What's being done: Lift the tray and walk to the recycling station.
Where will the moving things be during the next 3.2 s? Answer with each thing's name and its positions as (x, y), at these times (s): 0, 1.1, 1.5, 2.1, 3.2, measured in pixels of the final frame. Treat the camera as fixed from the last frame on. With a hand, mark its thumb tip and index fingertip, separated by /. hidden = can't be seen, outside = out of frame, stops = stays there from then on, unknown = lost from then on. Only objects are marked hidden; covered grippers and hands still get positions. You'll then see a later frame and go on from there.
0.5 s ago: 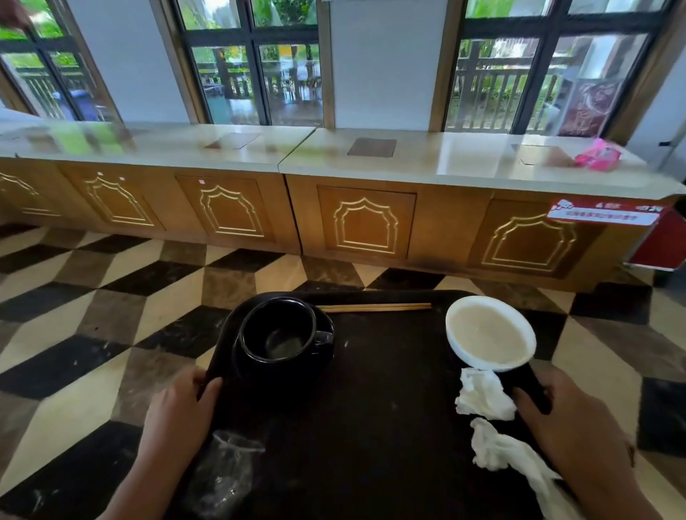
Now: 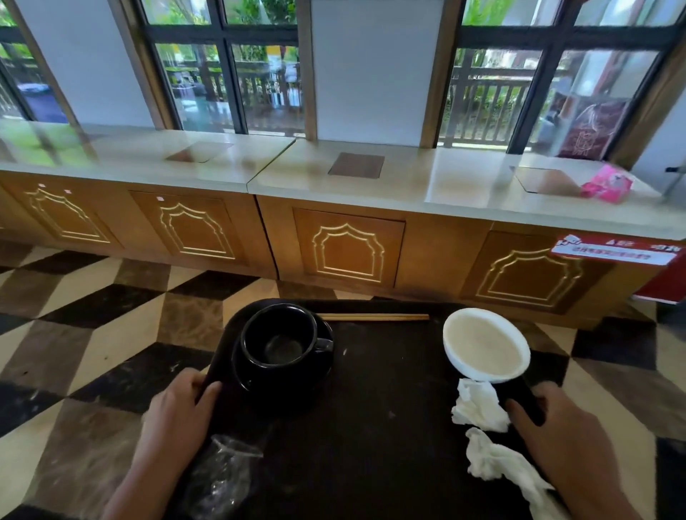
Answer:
dark brown tray with dishes: (373, 420) (357, 196) (358, 173) stops
left hand: (219, 383)/(213, 390) (294, 188)/(293, 188) (304, 166)/(303, 167) (314, 165)/(313, 167) (321, 168)/(320, 170)
right hand: (506, 401)/(527, 403) (413, 193)/(421, 191) (406, 171)/(414, 169) (398, 175)/(402, 174) (398, 180)/(401, 178)

